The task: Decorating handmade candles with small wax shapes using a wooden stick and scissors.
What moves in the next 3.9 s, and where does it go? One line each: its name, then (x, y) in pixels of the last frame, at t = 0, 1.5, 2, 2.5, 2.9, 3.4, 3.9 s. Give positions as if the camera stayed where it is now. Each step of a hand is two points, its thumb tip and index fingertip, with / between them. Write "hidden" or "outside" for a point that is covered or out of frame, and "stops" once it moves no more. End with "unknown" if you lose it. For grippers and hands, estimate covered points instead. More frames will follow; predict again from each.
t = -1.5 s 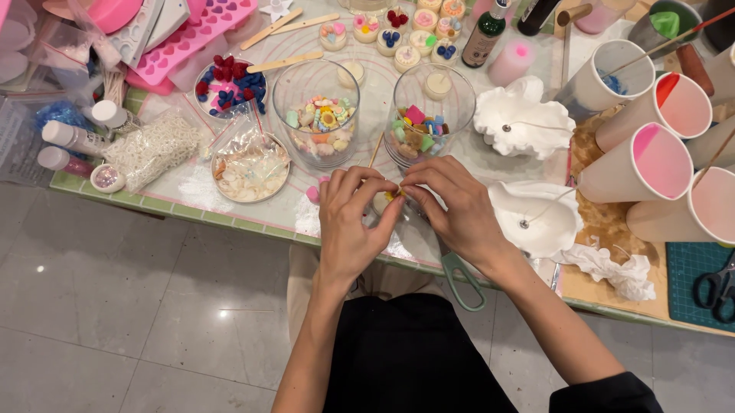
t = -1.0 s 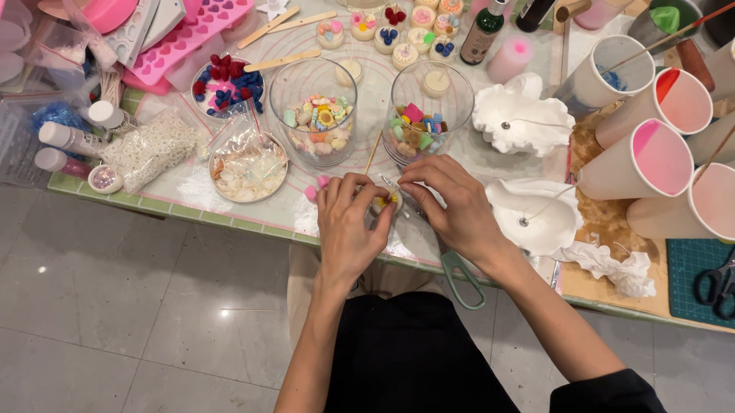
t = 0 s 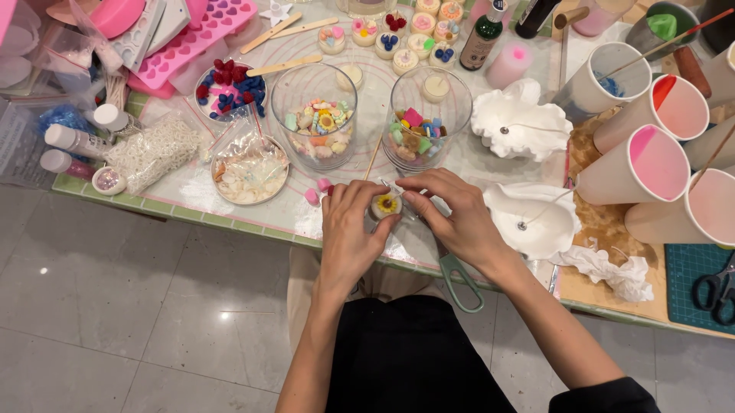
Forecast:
left hand: (396, 217)/(386, 191) (387, 205)/(383, 201) stops
right hand: (407, 199)/(403, 180) (409, 208)/(405, 208) (406, 207)/(401, 205) (403, 212)/(405, 208) (401, 209)/(403, 200) (400, 207)/(403, 196) (407, 199)/(412, 192)

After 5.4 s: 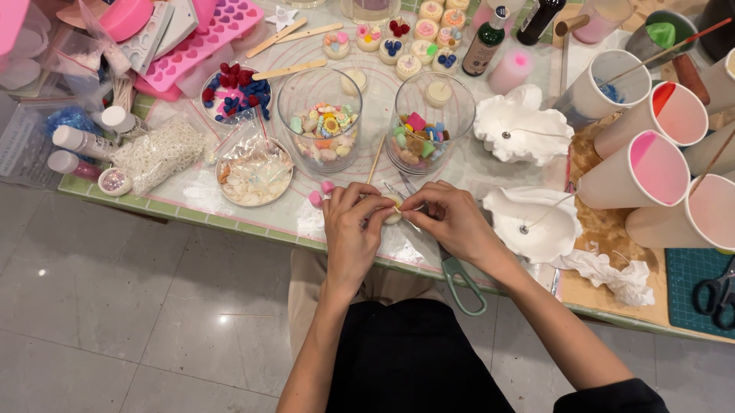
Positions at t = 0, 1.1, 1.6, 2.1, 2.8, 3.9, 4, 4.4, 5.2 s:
tealight candle with yellow sunflower: (392, 212) (394, 213) (395, 213) (395, 212) (393, 209) (346, 206) (355, 209) (376, 214) (379, 212)
green-handled scissors: (448, 259) (448, 259) (448, 259) (448, 259) (448, 259) (443, 269) (440, 264) (429, 251) (428, 239)
left hand: (392, 211)/(391, 204) (393, 211)/(393, 205) (395, 214)/(394, 207) (396, 215)/(394, 207) (408, 229)/(394, 191) (360, 225)/(315, 167) (369, 229)/(323, 168) (390, 235)/(343, 170) (390, 227)/(374, 203)
right hand: (405, 217)/(405, 209) (405, 213)/(406, 204) (405, 205)/(407, 198) (403, 205)/(404, 200) (417, 203)/(416, 195) (455, 337)/(445, 262) (454, 346)/(437, 260) (428, 341)/(434, 248) (422, 306)/(439, 233)

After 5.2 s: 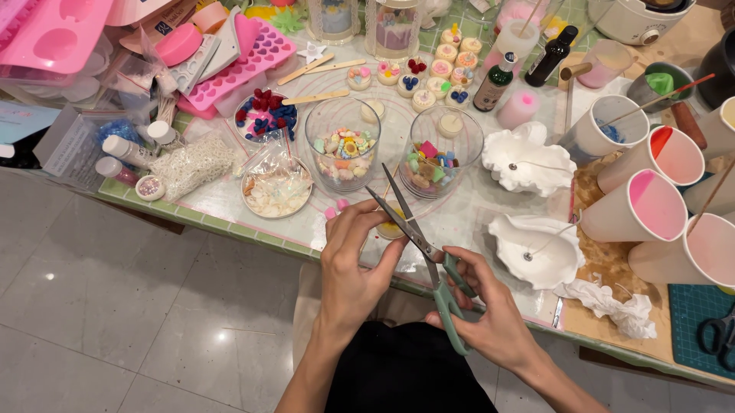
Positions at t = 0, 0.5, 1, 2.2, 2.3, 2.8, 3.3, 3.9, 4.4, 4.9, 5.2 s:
tealight candle with yellow sunflower: (390, 225) (392, 224) (384, 222) (378, 147) (375, 82) (393, 102) (379, 105) (377, 102) (374, 103) (366, 100) (366, 100)
green-handled scissors: (434, 256) (434, 258) (463, 258) (427, 224) (458, 257) stops
left hand: (400, 240)/(387, 216) (404, 241)/(391, 218) (396, 238)/(374, 208) (396, 165)/(392, 107) (392, 94)/(393, 32) (405, 108)/(410, 66) (384, 105)/(393, 61) (383, 120)/(373, 70) (377, 114)/(368, 69) (443, 129)/(458, 90) (442, 136)/(459, 99)
right hand: (426, 318)/(445, 249) (433, 305)/(441, 257) (457, 303)/(470, 258) (418, 246)/(420, 232) (406, 242)/(411, 229) (402, 237)/(405, 226) stops

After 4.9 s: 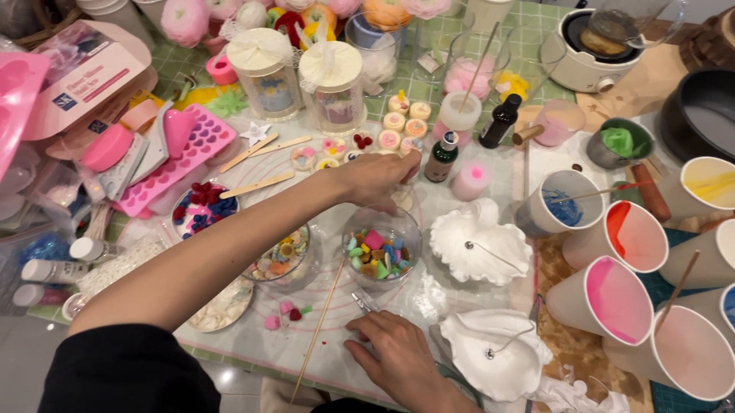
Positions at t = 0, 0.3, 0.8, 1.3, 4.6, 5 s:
plain white tealight candle: (401, 201) (404, 201) (327, 201) (347, 401) outside outside
left hand: (395, 212)/(407, 171) (397, 216)/(410, 178) (330, 218)/(318, 152) outside/(342, 370) outside outside
right hand: (350, 347)/(353, 333) (348, 347)/(352, 331) (372, 369)/(371, 348) (396, 401)/(385, 382) (639, 105)/(648, 78) outside

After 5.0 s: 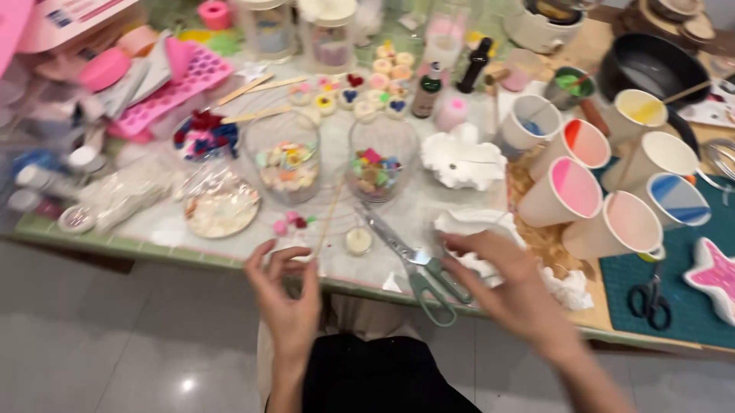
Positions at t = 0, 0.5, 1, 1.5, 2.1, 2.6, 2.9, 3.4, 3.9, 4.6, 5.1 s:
brown cookie-shaped wax piece: hidden hidden hidden hidden (345, 182) (350, 251) (353, 251) (362, 247) (361, 252) (392, 152) hidden
left hand: (314, 264)/(275, 241) (341, 262)/(305, 231) (320, 207)/(306, 180) (383, 185)/(385, 162) (350, 197)/(352, 172) (350, 260)/(346, 249) (353, 258)/(347, 243) (356, 255)/(357, 242) (354, 258)/(354, 242) (390, 155)/(386, 144) (382, 189)/(390, 182)
right hand: (452, 265)/(450, 234) (403, 283)/(396, 257) (377, 282)/(384, 246) (347, 266)/(374, 217) (353, 265)/(373, 218) (353, 270)/(361, 221) (372, 256)/(370, 236) (365, 260)/(370, 234) (358, 265)/(362, 240) (352, 267)/(370, 229) (355, 268)/(369, 235)

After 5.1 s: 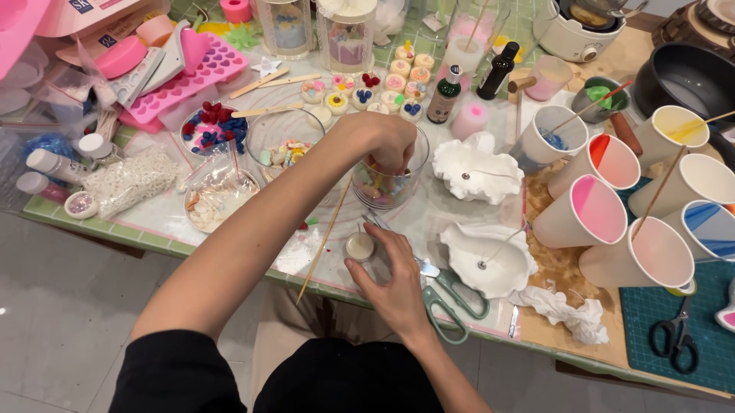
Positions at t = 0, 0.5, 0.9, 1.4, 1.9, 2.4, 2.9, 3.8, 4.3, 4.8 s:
blue round wax piece: hidden hidden hidden hidden hidden (395, 152) (345, 240) (355, 241) stops
left hand: (384, 176)/(394, 168) (380, 152)/(389, 142) (371, 181)/(385, 158) (395, 165)/(390, 156) (389, 162)/(395, 162) (386, 154)/(382, 153) (342, 238)/(333, 241) (347, 239)/(348, 246) (349, 237)/(348, 245) (350, 245)/(348, 250)
right hand: (350, 263)/(366, 227) (351, 260)/(365, 227) (350, 258)/(364, 227) (352, 257)/(365, 226) (351, 258)/(365, 227) (354, 256)/(366, 226) (362, 244)/(359, 236) (368, 240)/(366, 237) (374, 239)/(367, 229) (375, 246)/(371, 232)

